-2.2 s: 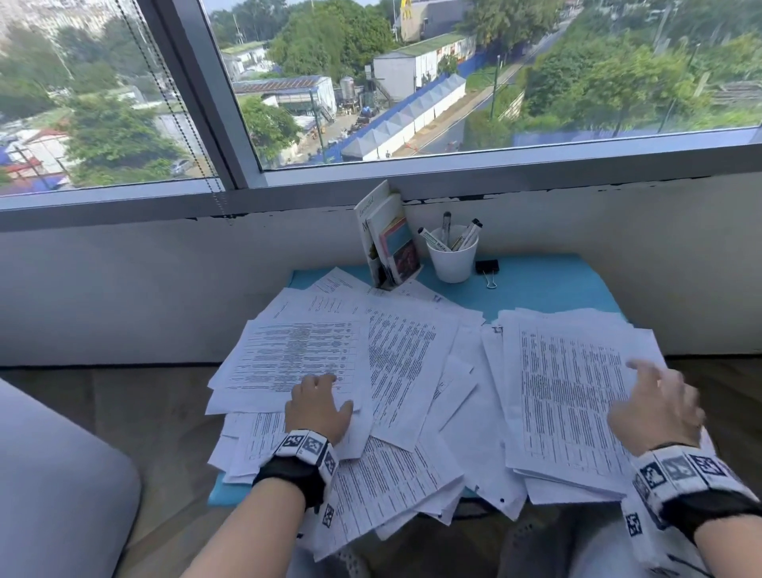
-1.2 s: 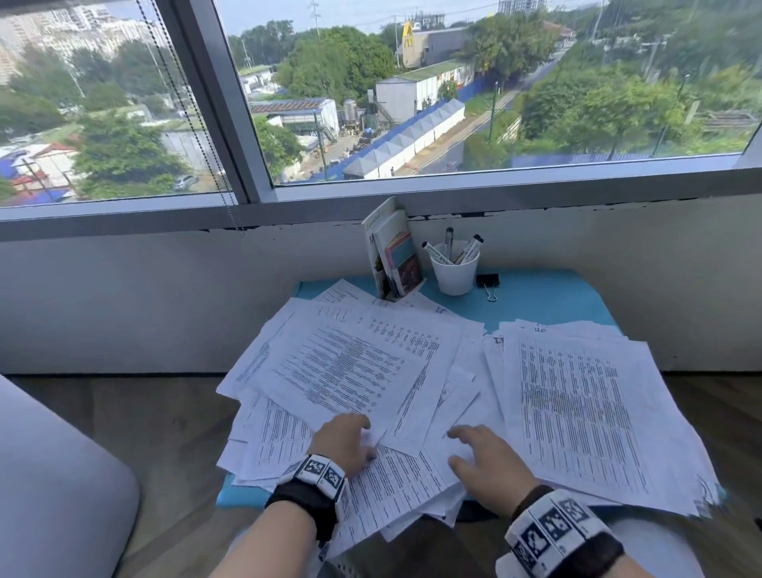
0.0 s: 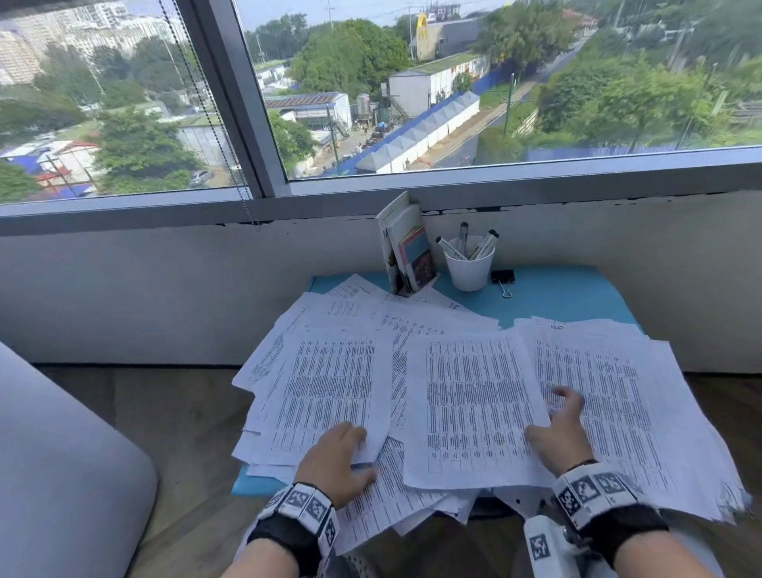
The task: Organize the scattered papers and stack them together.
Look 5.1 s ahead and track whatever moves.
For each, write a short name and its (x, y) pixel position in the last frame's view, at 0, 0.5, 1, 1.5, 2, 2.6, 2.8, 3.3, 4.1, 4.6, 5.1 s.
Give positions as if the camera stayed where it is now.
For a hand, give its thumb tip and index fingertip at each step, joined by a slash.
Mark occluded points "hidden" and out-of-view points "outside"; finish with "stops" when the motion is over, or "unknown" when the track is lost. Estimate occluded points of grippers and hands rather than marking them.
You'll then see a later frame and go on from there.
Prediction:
printed sheet: (331, 391) (385, 360) (486, 407) (491, 395) (543, 384) hidden hidden hidden hidden hidden hidden
printed sheet: (408, 340) (408, 340) (408, 340) (402, 333) (477, 394) (475, 418) (474, 421) hidden hidden hidden hidden
printed sheet: (381, 495) (381, 495) (381, 495) (381, 495) (381, 495) (360, 421) (360, 417) (481, 441) (607, 409) (621, 408) (621, 408)
printed sheet: hidden (316, 360) (316, 360) (316, 360) (316, 360) (316, 360) (316, 360) (316, 360) (323, 366) (325, 366) (465, 373)
left hand: (379, 460)/(367, 415) (413, 422)/(416, 418) (381, 393)/(346, 369) (350, 367)/(341, 365) (424, 432)/(416, 415) (356, 433)/(303, 440) (315, 413)/(312, 419) (410, 412)/(408, 411) (367, 423)/(345, 403) (335, 411)/(338, 399) (480, 441)/(468, 429)
right hand: (534, 430)/(549, 393) (500, 412)/(491, 415) (531, 445)/(553, 413) (536, 445)/(540, 408) (528, 401)/(517, 434) (529, 449)/(524, 438) (529, 447)/(529, 430) (534, 406)/(534, 387) (656, 427)/(669, 396) (594, 398)/(591, 381) (505, 417)/(532, 381)

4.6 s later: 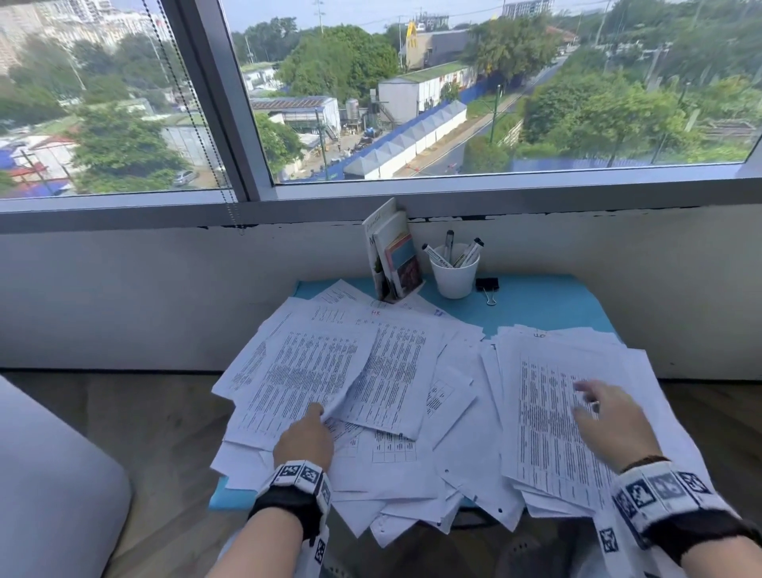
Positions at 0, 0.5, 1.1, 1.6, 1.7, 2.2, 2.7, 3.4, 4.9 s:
printed sheet: (307, 375) (447, 386) (504, 381) (526, 395) (542, 396) hidden hidden hidden hidden
printed sheet: (393, 372) (393, 372) (382, 362) (434, 365) (466, 400) (487, 409) (480, 395) hidden hidden
printed sheet: hidden (290, 399) (290, 399) (290, 399) (290, 399) (328, 388) (379, 349) (481, 437) hidden
printed sheet: hidden hidden hidden hidden hidden hidden (301, 385) (314, 394) (491, 418)
left hand: (318, 420)/(321, 407) (463, 451)/(451, 439) (356, 400)/(309, 383) (381, 396)/(377, 386) (417, 422)/(412, 408) (353, 438)/(340, 410) (403, 384)/(411, 363) (311, 434)/(249, 424) (440, 434)/(414, 414)
right hand: (574, 406)/(571, 389) (488, 426)/(514, 390) (534, 440)/(529, 417) (518, 413)/(513, 431) (518, 399)/(506, 424) (539, 445)/(550, 407) (519, 423)/(502, 402) (537, 444)/(541, 425) (523, 429)/(531, 438)

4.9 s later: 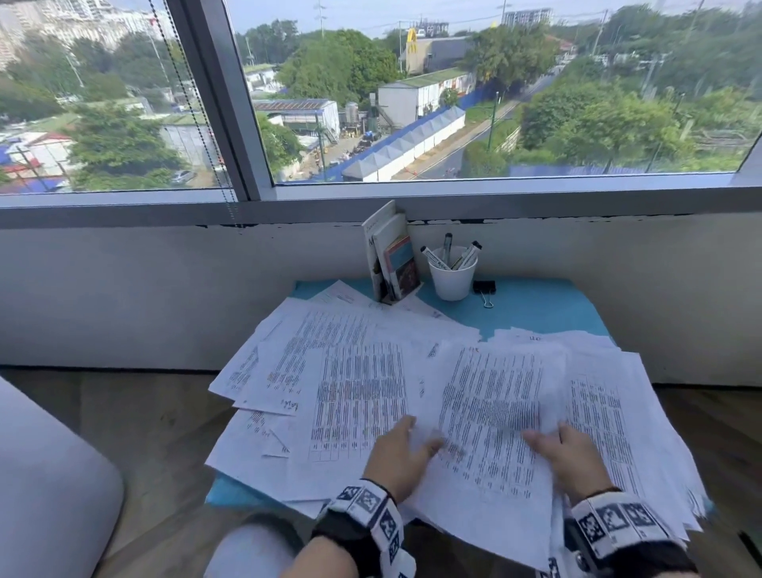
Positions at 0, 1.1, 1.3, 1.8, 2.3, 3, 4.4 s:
printed sheet: (488, 417) (492, 440) (520, 497) (573, 505) hidden hidden hidden
printed sheet: (355, 399) (447, 385) (535, 388) (572, 397) (565, 381) (573, 397) (607, 408)
printed sheet with handwritten label: (310, 348) (310, 348) (310, 348) (318, 352) (348, 367) (430, 368) (500, 420)
left hand: (437, 433)/(411, 414) (420, 441)/(422, 430) (417, 425)/(401, 404) (353, 418)/(332, 390) (374, 403)/(374, 398) (382, 411)/(382, 409) (305, 371)/(296, 366)
right hand: (519, 430)/(526, 439) (516, 423)/(516, 450) (570, 418)/(580, 401) (618, 436)/(604, 404) (510, 407)/(510, 404) (546, 478)/(533, 448) (542, 459)/(521, 436)

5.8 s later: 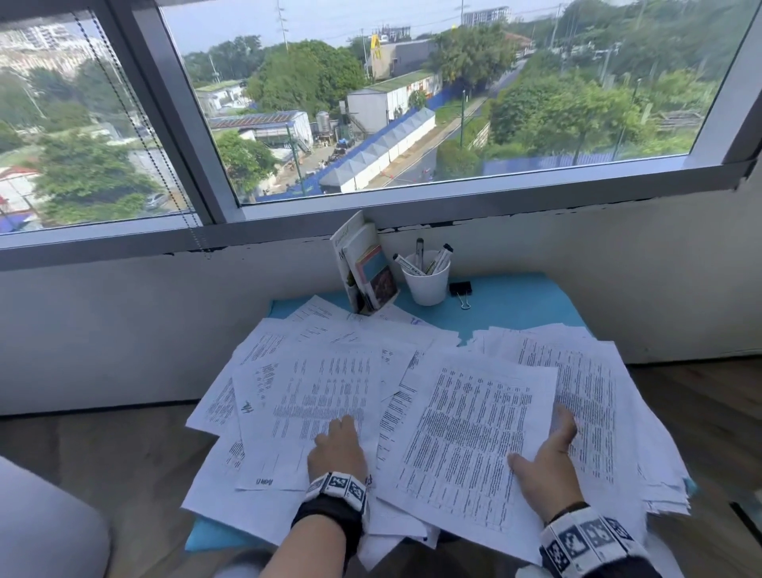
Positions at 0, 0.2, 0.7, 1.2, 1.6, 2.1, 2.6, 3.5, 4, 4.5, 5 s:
printed sheet: (470, 441) (465, 445) (483, 483) hidden hidden hidden hidden hidden hidden hidden hidden
lightly printed sheet with handwritten label: (312, 408) (313, 408) (429, 369) (466, 436) (470, 432) hidden hidden hidden hidden hidden hidden
printed sheet with handwritten mark: hidden hidden (305, 387) (316, 374) (298, 366) (482, 398) (555, 408) stops
printed sheet: hidden hidden hidden hidden (339, 370) (339, 370) (339, 370) (338, 362) (421, 461) (439, 443) (447, 435)
printed sheet: hidden hidden hidden hidden hidden (366, 439) (366, 439) (366, 439) (366, 439) (334, 401) (327, 385)
left hand: (350, 436)/(347, 417) (382, 447)/(350, 424) (447, 439)/(461, 410) (290, 449)/(295, 403) (322, 401)/(327, 385) (478, 463)/(482, 441) (351, 471)/(344, 441) (351, 407)/(358, 401) (417, 501)/(423, 520) (316, 426)/(279, 429) (302, 405)/(298, 412)
right hand: (517, 457)/(549, 404) (516, 456)/(536, 403) (484, 418)/(483, 430) (505, 469)/(508, 446) (508, 465)/(531, 411) (517, 418)/(523, 406) (600, 427)/(604, 357) (527, 423)/(532, 414) (488, 421)/(483, 428) (493, 462)/(505, 434) (495, 459)/(518, 423)

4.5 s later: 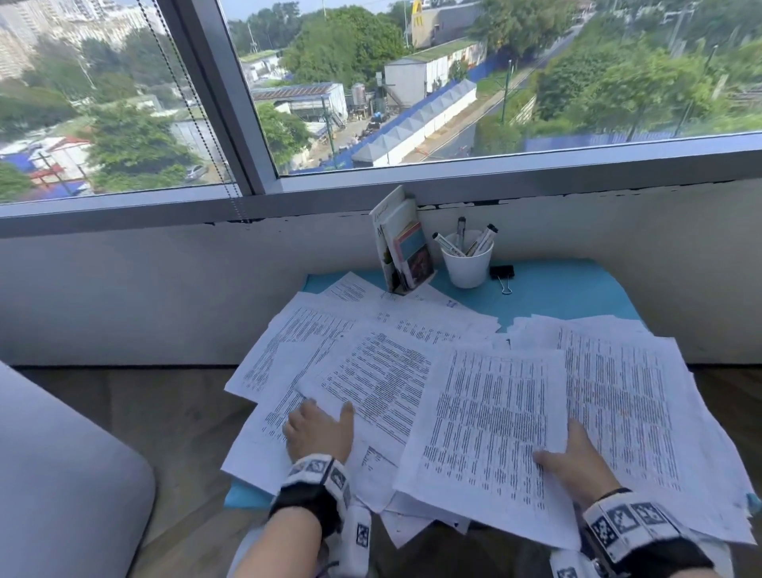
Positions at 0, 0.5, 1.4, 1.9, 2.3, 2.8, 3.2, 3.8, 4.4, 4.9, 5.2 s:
printed sheet: (375, 381) (369, 364) (486, 467) (482, 457) (512, 508) hidden hidden hidden hidden hidden hidden
printed sheet: (272, 431) (272, 431) (311, 424) (310, 417) (449, 410) (588, 394) (601, 399) (648, 410) stops
blank hole-punched sheet: (507, 450) (507, 450) (507, 450) (507, 450) (507, 450) (507, 450) (507, 450) (504, 438) (427, 414) (517, 423) (527, 428)
printed sheet: hidden hidden hidden hidden (340, 429) (340, 429) (340, 429) (340, 429) (340, 429) (340, 429) (354, 419)
left hand: (350, 402)/(313, 401) (336, 381)/(331, 386) (402, 411)/(368, 389) (368, 426)/(361, 418) (486, 412)/(478, 410) (407, 423)/(410, 406) (405, 454)/(382, 424) (455, 442)/(403, 402) (354, 373)/(357, 377) (436, 439)/(410, 413) (413, 450)/(404, 427)
right hand: (531, 455)/(545, 427) (533, 452)/(560, 418) (523, 457)/(539, 432) (513, 442)/(521, 441) (514, 402)/(497, 401) (627, 391)/(639, 378) (614, 435)/(613, 419) (607, 447)/(608, 412) (593, 466)/(614, 418) (557, 422)/(588, 396) (570, 439)/(550, 428)

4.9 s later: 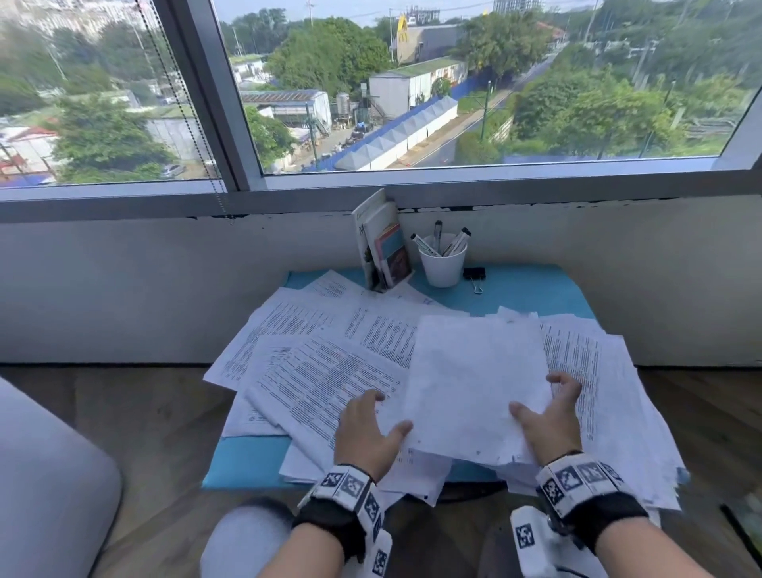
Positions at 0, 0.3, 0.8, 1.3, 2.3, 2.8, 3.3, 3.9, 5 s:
blank hole-punched sheet: (476, 384) (484, 395) (517, 351) hidden hidden hidden hidden hidden hidden
printed sheet: (321, 387) (336, 378) (482, 384) (480, 390) (486, 401) hidden hidden hidden hidden
small bunch of printed sheets: (387, 331) (387, 331) (387, 331) (382, 356) (374, 307) (496, 424) (573, 407) (578, 401) (578, 401)
printed sheet with table: (252, 405) (252, 405) (252, 405) (252, 405) (252, 405) (252, 405) (307, 383) (335, 377) (461, 404)
printed sheet: hidden hidden hidden hidden hidden hidden (407, 415) (407, 415) (358, 398)
left hand: (409, 419)/(385, 397) (388, 432)/(379, 412) (434, 444)/(469, 437) (369, 382)/(323, 355) (343, 357)/(337, 357) (416, 428)/(409, 411) (384, 416)/(363, 388) (359, 414)/(370, 398) (352, 432)/(299, 416)
right hand: (518, 404)/(545, 380) (530, 421)/(512, 412) (538, 379)/(504, 404) (511, 436)/(518, 437) (516, 441)/(549, 403) (512, 412)/(528, 395) (607, 420)/(628, 379) (553, 408)/(549, 386) (501, 428)/(490, 412)

